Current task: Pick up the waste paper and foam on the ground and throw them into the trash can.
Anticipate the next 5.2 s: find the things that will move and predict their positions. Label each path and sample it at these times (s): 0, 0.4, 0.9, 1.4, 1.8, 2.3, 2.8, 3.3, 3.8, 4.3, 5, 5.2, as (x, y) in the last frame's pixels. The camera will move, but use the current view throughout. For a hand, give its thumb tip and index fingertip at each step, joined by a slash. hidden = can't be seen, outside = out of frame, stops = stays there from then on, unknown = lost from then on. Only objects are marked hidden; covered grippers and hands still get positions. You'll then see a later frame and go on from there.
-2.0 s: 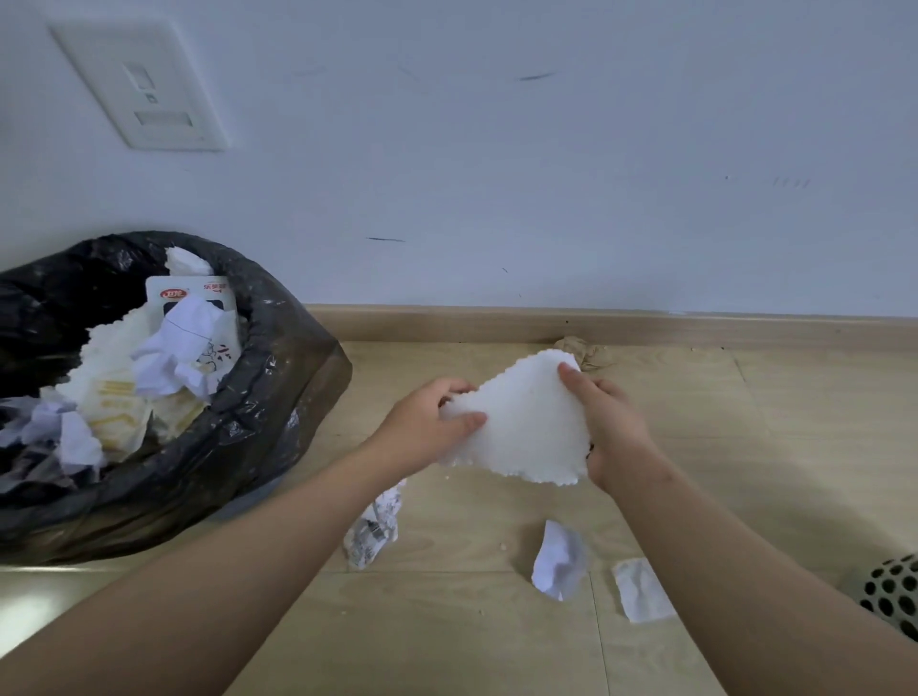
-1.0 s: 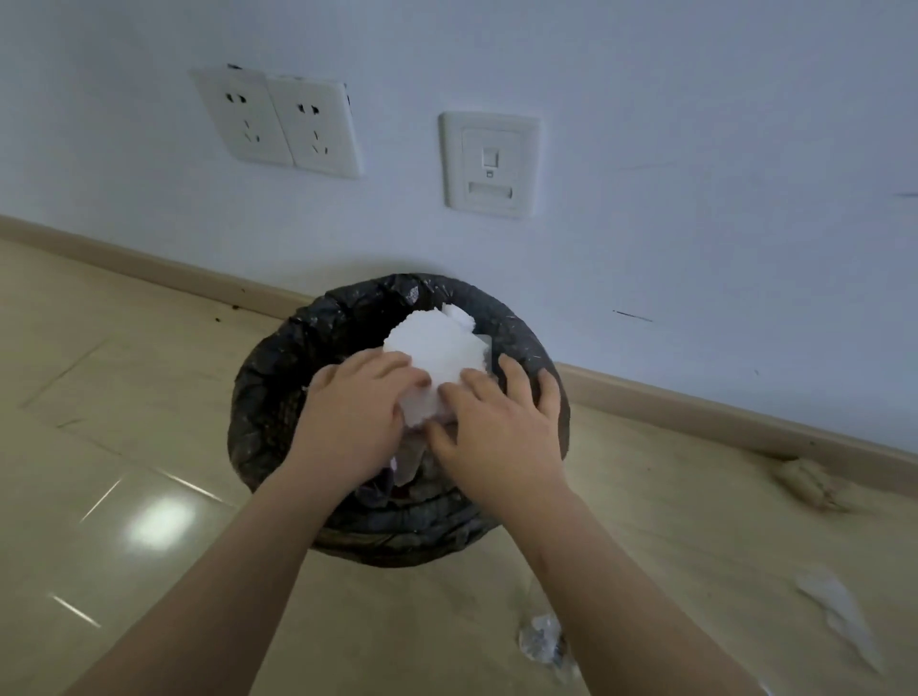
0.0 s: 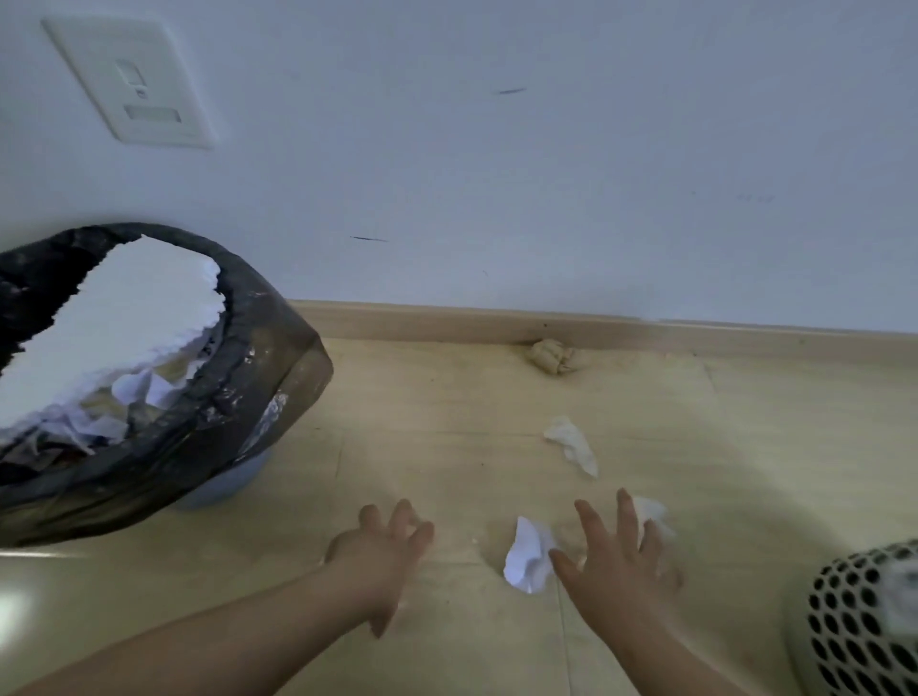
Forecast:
crumpled printed paper: (398, 532) (452, 531) (509, 438) (582, 432) (582, 432) (582, 432) (582, 432) (581, 473) (580, 505) (579, 532) (536, 503) (510, 456)
bluish-white paper piece: (528, 555) (503, 582) (458, 615) (458, 615) (458, 615) (458, 615) (458, 615) (458, 615) (458, 615) (458, 630) (481, 486) (473, 441)
square white tissue: (653, 517) (653, 517) (505, 540) hidden hidden hidden hidden hidden hidden hidden hidden hidden
narrow white tissue: (572, 445) (572, 445) (572, 445) (584, 444) (563, 457) (594, 466) (622, 471) (529, 464) hidden hidden hidden hidden
crumpled brown paper: (552, 356) (552, 356) (552, 356) (552, 356) (552, 356) (553, 354) (520, 441) (518, 436) (510, 499) (485, 576) hidden hidden
left hand: (385, 618)/(424, 523) (441, 540)/(444, 524) (467, 424)/(469, 402) (494, 459)/(498, 435) (482, 447)/(494, 418) (531, 386)/(563, 354) (518, 444)/(512, 435) (524, 420)/(531, 401) (484, 494)/(504, 493) (438, 653)/(492, 596) (490, 497)/(486, 505) (485, 437)/(480, 429)
right hand: (546, 538)/(571, 497) (500, 582)/(496, 523) (504, 528)/(509, 453) (593, 447)/(592, 434) (568, 470)/(573, 425) (600, 472)/(603, 470) (618, 475)/(618, 471) (551, 405)/(512, 424) (535, 461)/(518, 471) (608, 557)/(567, 506) (512, 484)/(524, 497) (489, 448)/(498, 439)

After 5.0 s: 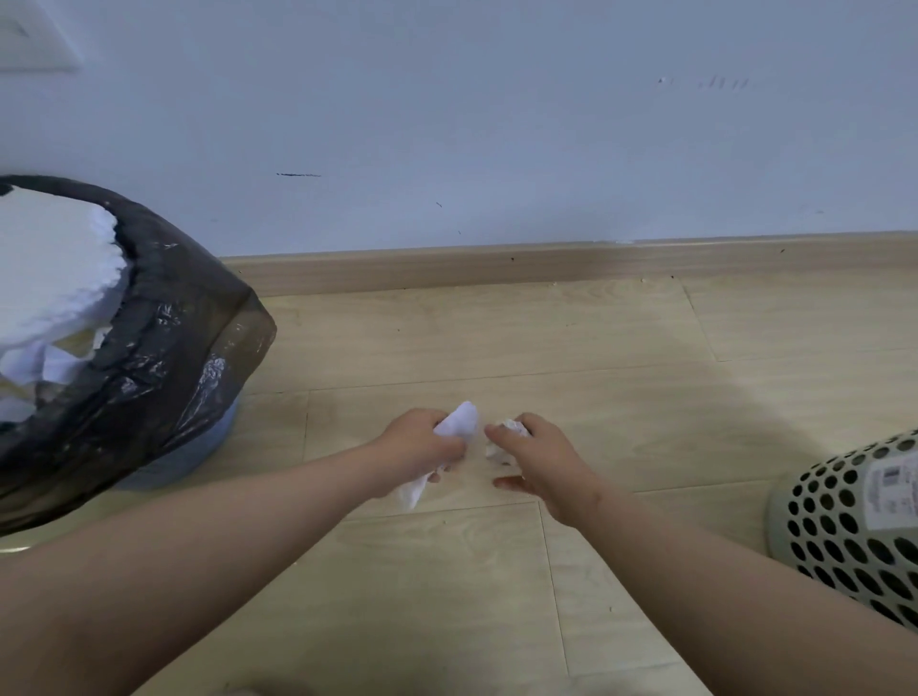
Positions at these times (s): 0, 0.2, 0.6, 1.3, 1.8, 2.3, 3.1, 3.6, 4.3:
crumpled printed paper: (505, 441) (474, 395) (253, 325) (11, 330) (25, 298) (25, 298) (25, 298) (25, 298) hidden
bluish-white paper piece: (452, 431) (436, 385) (175, 256) outside outside outside hidden hidden hidden
left hand: (463, 440)/(458, 449) (450, 380)/(444, 372) (179, 241)/(178, 290) outside outside (127, 288)/(137, 263) unknown
right hand: (483, 425)/(497, 437) (455, 391)/(465, 381) (266, 293)/(256, 309) (26, 342)/(38, 331) (22, 311)/outside (270, 310)/(281, 276) unknown

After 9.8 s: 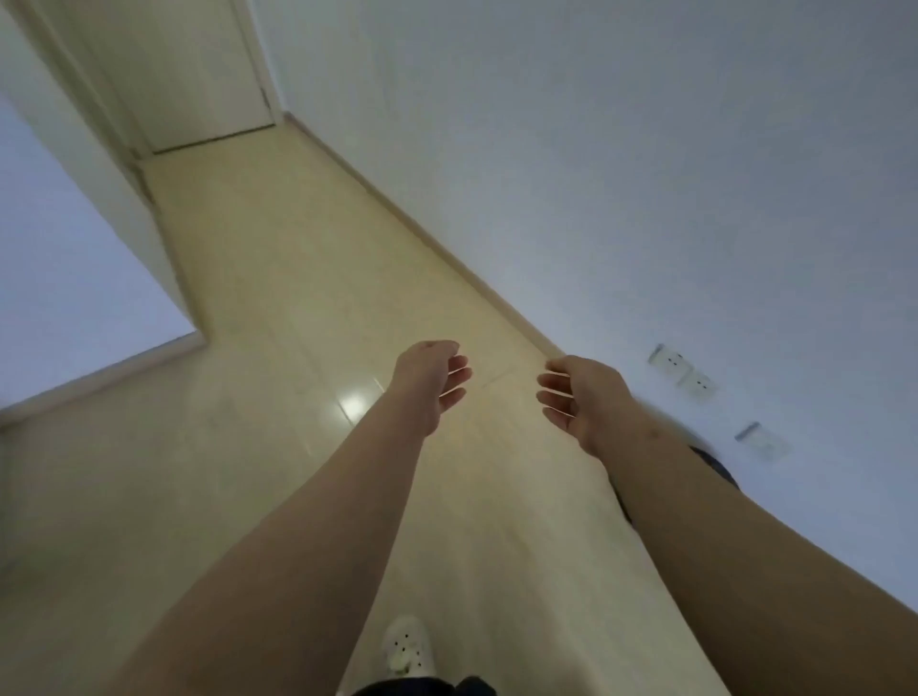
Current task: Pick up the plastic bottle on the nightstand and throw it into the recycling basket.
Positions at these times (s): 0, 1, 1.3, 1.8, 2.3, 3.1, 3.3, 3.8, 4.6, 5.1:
left hand: (457, 350)/(459, 348) outside outside outside unknown
right hand: (549, 367)/(543, 366) outside outside outside unknown

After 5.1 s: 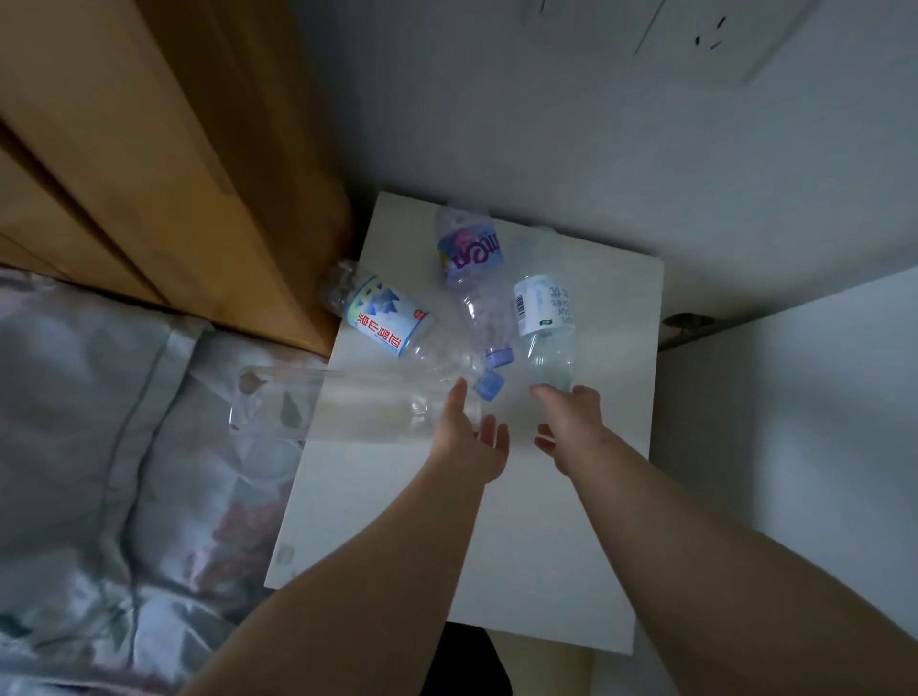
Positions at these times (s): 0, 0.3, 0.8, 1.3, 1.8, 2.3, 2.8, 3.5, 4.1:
clear bottle with white cap: (351, 405) (325, 406) (322, 524) outside outside hidden hidden hidden hidden
pale blue bottle with white label: (544, 313) (539, 315) (537, 439) outside outside hidden hidden hidden hidden
left hand: (470, 368)/(483, 401) (436, 378)/(443, 410) (391, 558)/(391, 570) outside outside unknown
right hand: (529, 385)/(557, 387) (517, 389)/(524, 394) (530, 526)/(529, 557) outside outside unknown

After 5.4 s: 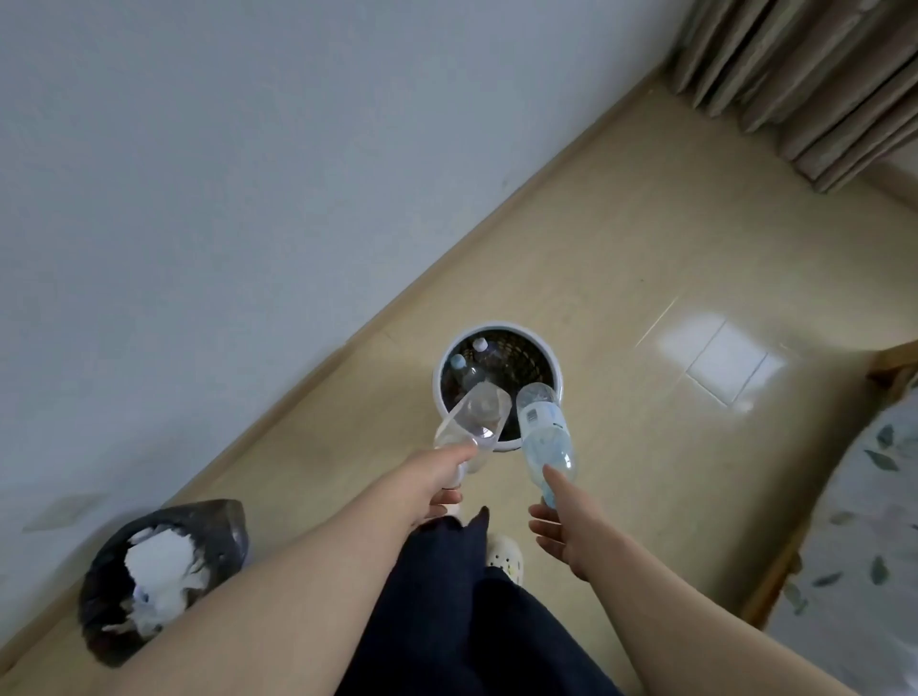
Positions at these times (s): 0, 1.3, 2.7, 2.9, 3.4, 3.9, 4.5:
clear bottle with white cap: (473, 426) (477, 383) hidden hidden hidden hidden hidden
pale blue bottle with white label: (545, 435) (531, 375) hidden hidden hidden hidden hidden
left hand: (476, 440)/(465, 464) (459, 357)/(432, 364) (152, 654)/(163, 638) outside unknown
right hand: (544, 467)/(536, 499) (520, 388)/(525, 403) (222, 583)/(220, 607) outside outside unknown

